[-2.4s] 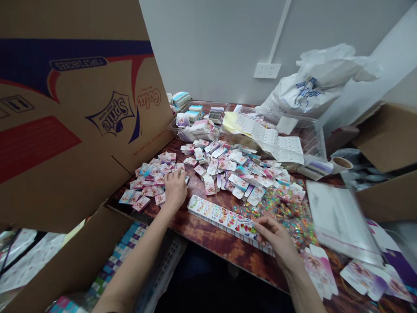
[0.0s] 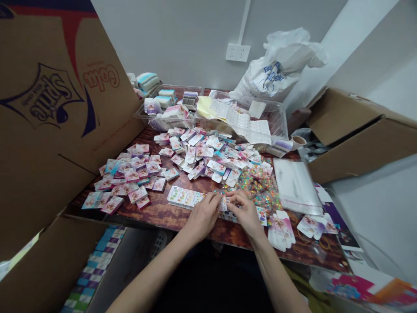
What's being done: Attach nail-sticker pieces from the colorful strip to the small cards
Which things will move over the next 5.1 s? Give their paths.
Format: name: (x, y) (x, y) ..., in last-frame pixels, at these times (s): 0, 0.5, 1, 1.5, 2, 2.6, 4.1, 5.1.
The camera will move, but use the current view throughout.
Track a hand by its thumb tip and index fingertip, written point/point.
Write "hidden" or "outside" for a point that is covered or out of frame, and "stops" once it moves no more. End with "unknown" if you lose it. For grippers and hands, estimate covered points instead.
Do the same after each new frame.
small floral card box: (223, 204) (223, 203) (221, 202) (223, 199) (221, 205) (223, 208) (143, 170) hidden
colorful nail-sticker strip: (189, 197) (189, 197) (189, 197) (189, 197) (189, 197) (189, 197) (189, 197) (239, 194)
left hand: (218, 208)/(226, 197) (218, 207)/(225, 195) (220, 208)/(222, 196) (223, 202)/(219, 191) (222, 207)/(218, 197) (222, 211)/(219, 194) (150, 170)/(145, 161) (193, 181)/(193, 184)
right hand: (227, 203)/(230, 207) (228, 202)/(227, 205) (225, 198)/(225, 204) (229, 195)/(230, 193) (227, 199)/(225, 197) (226, 199)/(229, 202) (218, 209)/(215, 194) (252, 195)/(250, 194)

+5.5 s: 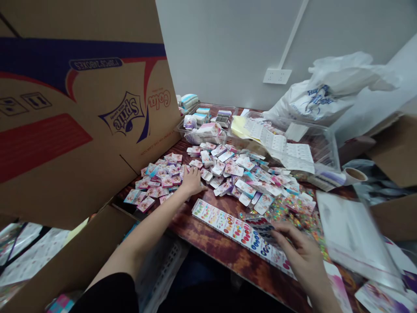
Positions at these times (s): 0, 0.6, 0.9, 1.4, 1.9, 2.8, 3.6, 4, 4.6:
colorful nail-sticker strip: (262, 226) (258, 222) (265, 227) (257, 224) (256, 226) (253, 236) (254, 242) stops
left hand: (208, 185)/(201, 170) (205, 180)/(202, 172) (178, 180)/(166, 171) (157, 174)/(142, 179) (152, 181)/(143, 185) (243, 210)/(241, 214) (251, 234)/(250, 243) (248, 229)/(249, 232) (249, 227)/(249, 234)
right hand: (273, 232)/(271, 232) (269, 229)/(267, 229) (274, 231)/(273, 231) (266, 231)/(264, 229) (265, 230)/(264, 231) (259, 231)/(262, 239) (259, 241)/(258, 237) (263, 233)/(267, 240) (261, 239)/(262, 244)

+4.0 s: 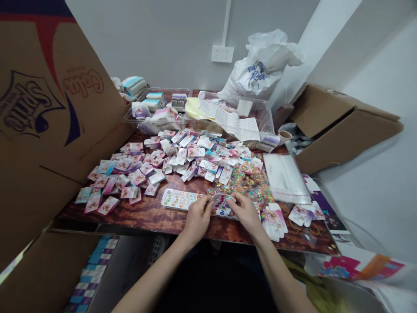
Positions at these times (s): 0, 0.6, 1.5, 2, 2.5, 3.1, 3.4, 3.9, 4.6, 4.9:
colorful nail-sticker strip: (222, 205) (221, 206) (225, 206) (226, 207) (226, 211) (214, 192) (215, 194) (220, 195) (189, 171) (191, 173)
small clear packet of colorful sequins: hidden hidden hidden hidden hidden (248, 191) (249, 187) (249, 184) (224, 192) (215, 192)
left hand: (213, 200)/(214, 202) (213, 198)/(215, 204) (220, 201)/(220, 206) (227, 208)/(222, 210) (228, 208)/(226, 215) (214, 192)/(211, 200) (215, 193)/(212, 202) (221, 193)/(220, 200) (200, 178)/(201, 181) (192, 174)/(192, 162)
right hand: (225, 199)/(229, 203) (224, 204)/(225, 208) (227, 201)/(227, 204) (226, 203)/(227, 204) (226, 207)/(226, 209) (249, 194)/(248, 196) (251, 186)/(251, 188) (248, 185)/(250, 187) (225, 190)/(228, 193) (219, 192)/(221, 195)

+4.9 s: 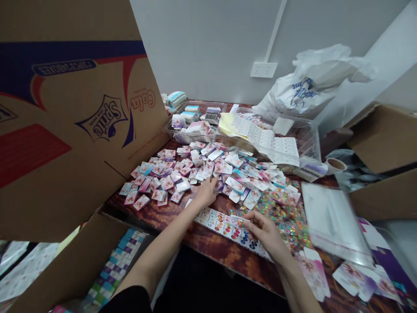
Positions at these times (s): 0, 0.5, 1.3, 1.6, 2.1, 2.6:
colorful nail-sticker strip: (217, 191) (221, 197) (233, 206) hidden hidden hidden
small clear packet of colorful sequins: (240, 218) (247, 205) (260, 201) (258, 206) (249, 208) hidden
small floral card box: (218, 185) (232, 205) (236, 206) (241, 207) (239, 210) (234, 218)
left hand: (217, 191)/(218, 178) (229, 198)/(226, 203) (233, 211)/(236, 200) (232, 213)/(237, 198) (228, 214)/(240, 201) (225, 228)/(235, 211)
right hand: (245, 221)/(246, 224) (249, 205)/(248, 209) (265, 202)/(265, 202) (261, 204)/(262, 207) (246, 208)/(250, 209) (235, 217)/(231, 219)

